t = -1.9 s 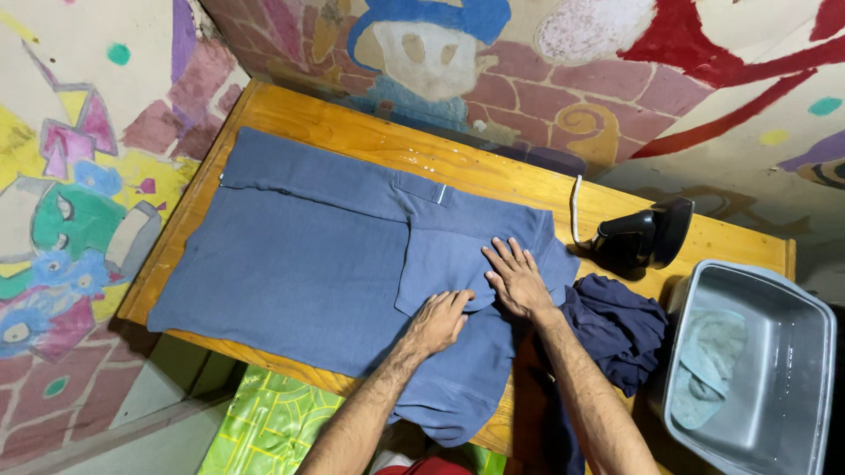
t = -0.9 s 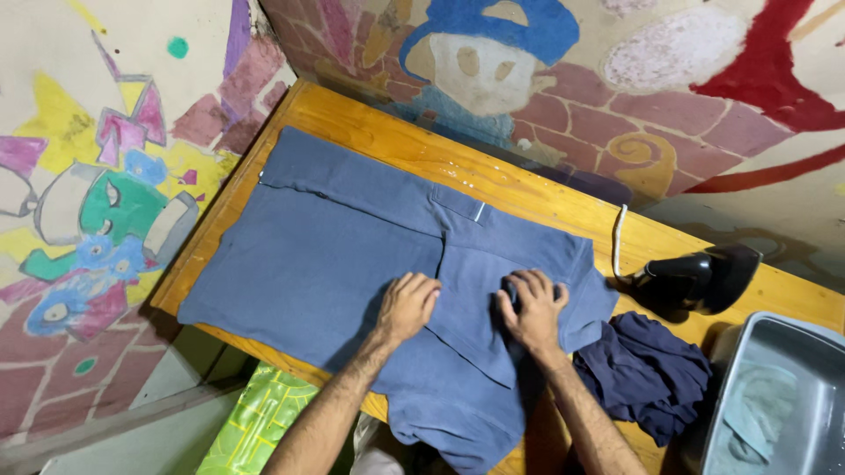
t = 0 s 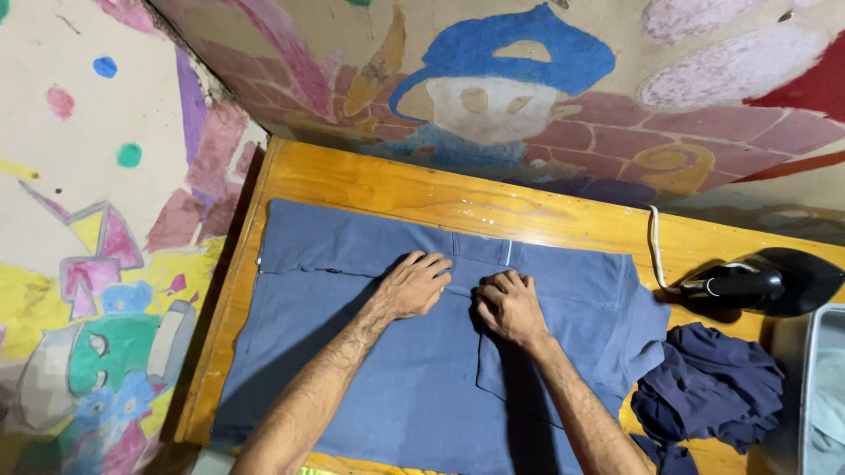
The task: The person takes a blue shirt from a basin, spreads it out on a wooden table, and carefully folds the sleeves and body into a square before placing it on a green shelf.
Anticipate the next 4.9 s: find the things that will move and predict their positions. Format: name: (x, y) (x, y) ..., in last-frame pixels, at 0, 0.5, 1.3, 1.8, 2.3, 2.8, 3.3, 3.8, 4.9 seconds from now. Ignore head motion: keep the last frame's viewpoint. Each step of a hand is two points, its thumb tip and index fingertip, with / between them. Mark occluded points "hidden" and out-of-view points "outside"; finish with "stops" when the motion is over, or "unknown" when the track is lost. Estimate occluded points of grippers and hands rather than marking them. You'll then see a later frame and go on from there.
blue polo shirt: (429, 343) (424, 345) (414, 337) (415, 335) (433, 344) (433, 344) (453, 351) (463, 356) (459, 324)
left hand: (440, 290)/(445, 279) (432, 278)/(426, 233) (383, 271)/(354, 212) (376, 270)/(357, 216) (423, 308)/(418, 285) (518, 407)/(511, 374) outside/(559, 455) outside/(559, 461) (552, 330)/(573, 316)
right hand: (481, 303)/(479, 292) (453, 265)/(449, 252) (429, 276)/(428, 241) (429, 274)/(427, 240) (459, 296)/(456, 266) (543, 383)/(533, 350) (586, 435)/(581, 412) outside/(596, 443) (603, 398)/(607, 392)

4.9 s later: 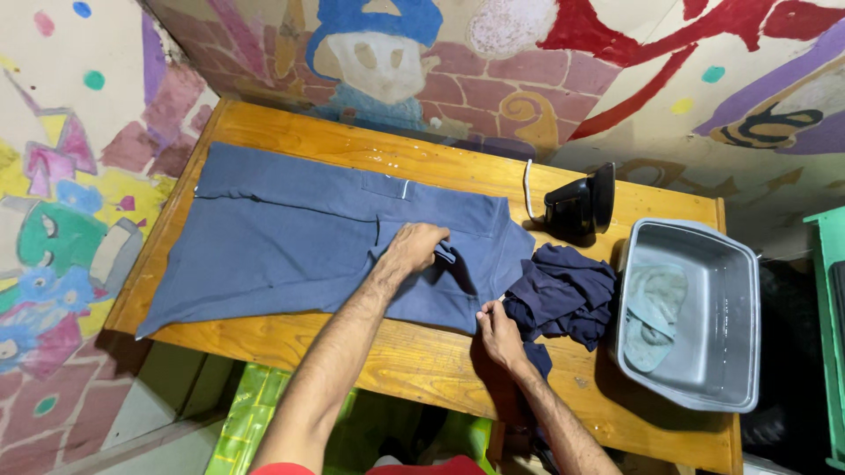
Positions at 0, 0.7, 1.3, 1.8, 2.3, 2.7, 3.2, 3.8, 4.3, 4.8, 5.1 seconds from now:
blue polo shirt: (350, 244) (355, 247) (349, 245) (335, 239) (335, 243) (340, 243) (329, 230) (326, 229) (326, 229) (332, 229) (325, 226)
left hand: (428, 248)/(446, 237) (455, 318)/(450, 290) (450, 318)/(441, 267) (442, 327)/(428, 267) (434, 313)/(422, 266) (315, 308)/(310, 291) (197, 319)/(190, 299) (168, 272)/(163, 264) (182, 230)/(177, 223) (193, 233)/(173, 208) (175, 220)/(167, 203)
right hand: (480, 313)/(486, 310) (476, 323)/(487, 317) (454, 282)/(451, 274) (425, 247)/(420, 212) (424, 221)/(437, 223) (362, 264)/(360, 253) (291, 285)/(286, 268) (271, 261)/(282, 254) (285, 246)/(298, 241) (289, 244)/(306, 241) (293, 243)/(308, 243)

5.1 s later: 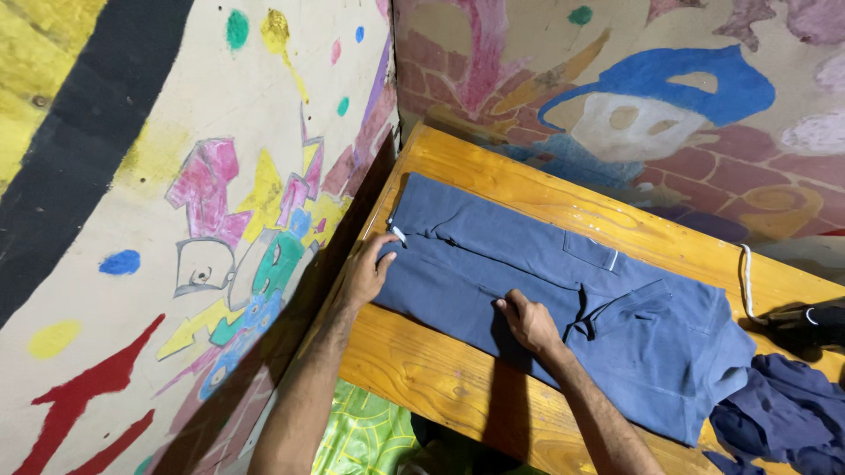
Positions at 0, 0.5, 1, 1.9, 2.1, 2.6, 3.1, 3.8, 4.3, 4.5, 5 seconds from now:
blue polo shirt: (554, 301) (556, 302) (548, 303) (551, 307) (548, 304) (556, 308) (558, 308) (583, 317) (579, 320) (575, 314) (569, 318)
left hand: (393, 256)/(391, 238) (399, 267)/(400, 247) (440, 322)/(431, 279) (583, 351)/(576, 322) (605, 349)/(593, 317) (624, 305)/(614, 294) (636, 298)/(630, 278) (709, 454)/(705, 387) (677, 431)/(665, 376) (629, 399)/(620, 358) (620, 417)/(617, 369)
right hand: (499, 303)/(511, 304) (501, 305)/(517, 304) (509, 306)/(523, 302) (655, 325)/(684, 305) (655, 322)/(677, 307) (689, 307)/(692, 314) (717, 327)/(728, 322) (725, 382)/(740, 367) (689, 389)/(698, 372) (636, 397)/(647, 364) (628, 400)/(637, 364)

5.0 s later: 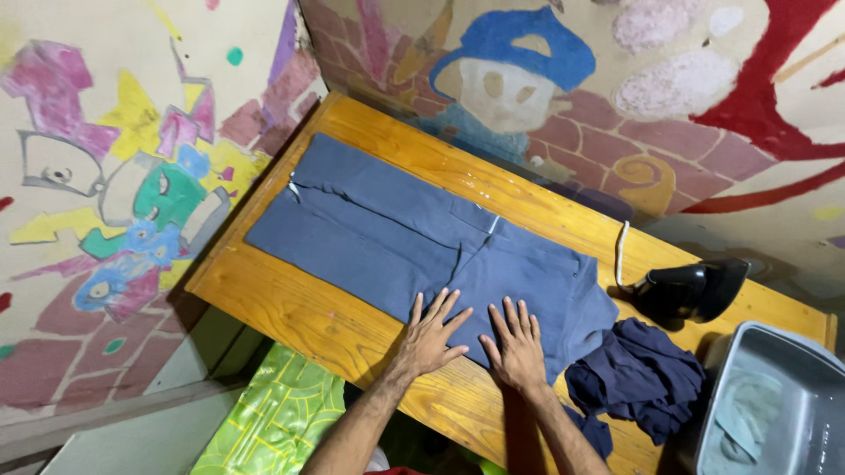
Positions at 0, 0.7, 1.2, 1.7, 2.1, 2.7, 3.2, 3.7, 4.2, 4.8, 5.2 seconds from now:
left hand: (467, 350)/(469, 307) (347, 281)/(346, 264) (301, 236)/(285, 205) (311, 227)/(288, 197) (310, 222)/(289, 200) (306, 219)/(296, 199) (308, 211)/(305, 213) (305, 199)/(302, 209) (315, 178)/(316, 186) (329, 186)/(328, 189) (364, 175)/(363, 162)
right hand: (482, 338)/(493, 306) (423, 312)/(429, 290) (346, 277)/(349, 249) (332, 256)/(339, 230) (305, 248)/(313, 225) (283, 236)/(304, 211) (256, 219)/(307, 206) (289, 229)/(318, 210) (288, 218)/(302, 219) (297, 221)/(318, 220) (328, 227)/(349, 224)

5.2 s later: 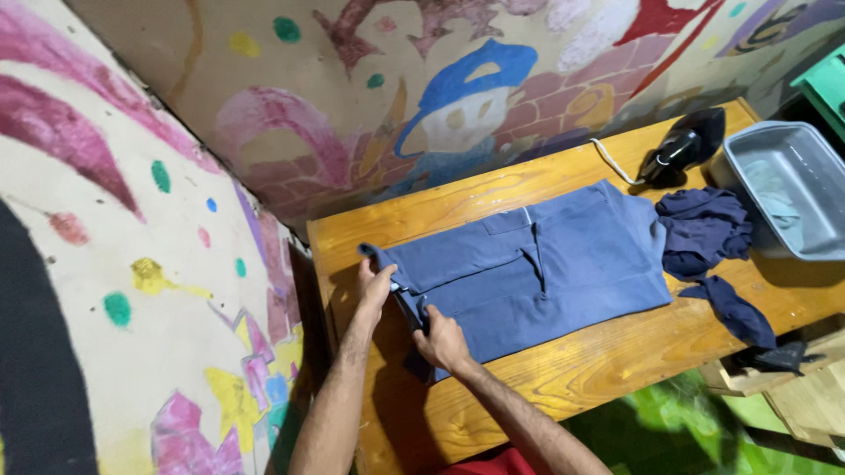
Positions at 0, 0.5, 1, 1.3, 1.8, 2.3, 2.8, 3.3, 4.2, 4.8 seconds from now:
blue polo shirt: (522, 273) (539, 272) (535, 274) (537, 270) (537, 266) (538, 266) (536, 269) (546, 266) (585, 248) (584, 249)
left hand: (394, 265)/(380, 256) (463, 238)/(439, 223) (498, 240)/(477, 226) (500, 278)/(494, 264) (512, 343)/(514, 295) (470, 300)/(464, 282) (439, 264)/(437, 252) (438, 247)/(448, 237) (595, 195)/(599, 189) (612, 234)/(613, 205)
right hand: (418, 330)/(428, 312) (496, 307)/(493, 295) (521, 304)/(528, 290) (523, 297)/(534, 290) (529, 316)/(541, 297) (509, 331)/(508, 323) (443, 343)/(456, 325) (450, 349)/(457, 348) (619, 290)/(625, 286) (639, 278)/(650, 261)

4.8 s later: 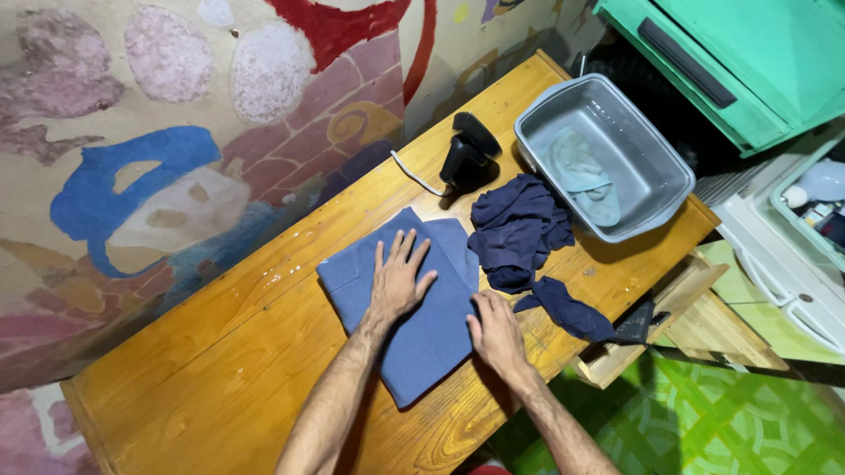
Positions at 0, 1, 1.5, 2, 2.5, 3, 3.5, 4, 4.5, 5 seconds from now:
blue polo shirt: (407, 303) (408, 310) (412, 339) (416, 343) (416, 343) (411, 323) (391, 285) (399, 305) (401, 324) (417, 341)
left hand: (433, 273)/(424, 239) (418, 301)/(401, 260) (413, 356)/(380, 322) (416, 326)/(406, 284) (382, 290)/(370, 255) (363, 295)/(372, 265) (345, 340)/(359, 326) (358, 386)/(366, 358) (407, 428)/(401, 417) (390, 405)/(383, 367)
right hand: (469, 318)/(475, 294) (449, 325)/(449, 291) (478, 318)/(456, 296) (446, 338)/(452, 299) (468, 315)/(478, 286) (481, 303)/(474, 285) (482, 301)/(467, 282) (463, 360)/(461, 345) (404, 388)/(414, 359) (461, 382)/(455, 359)

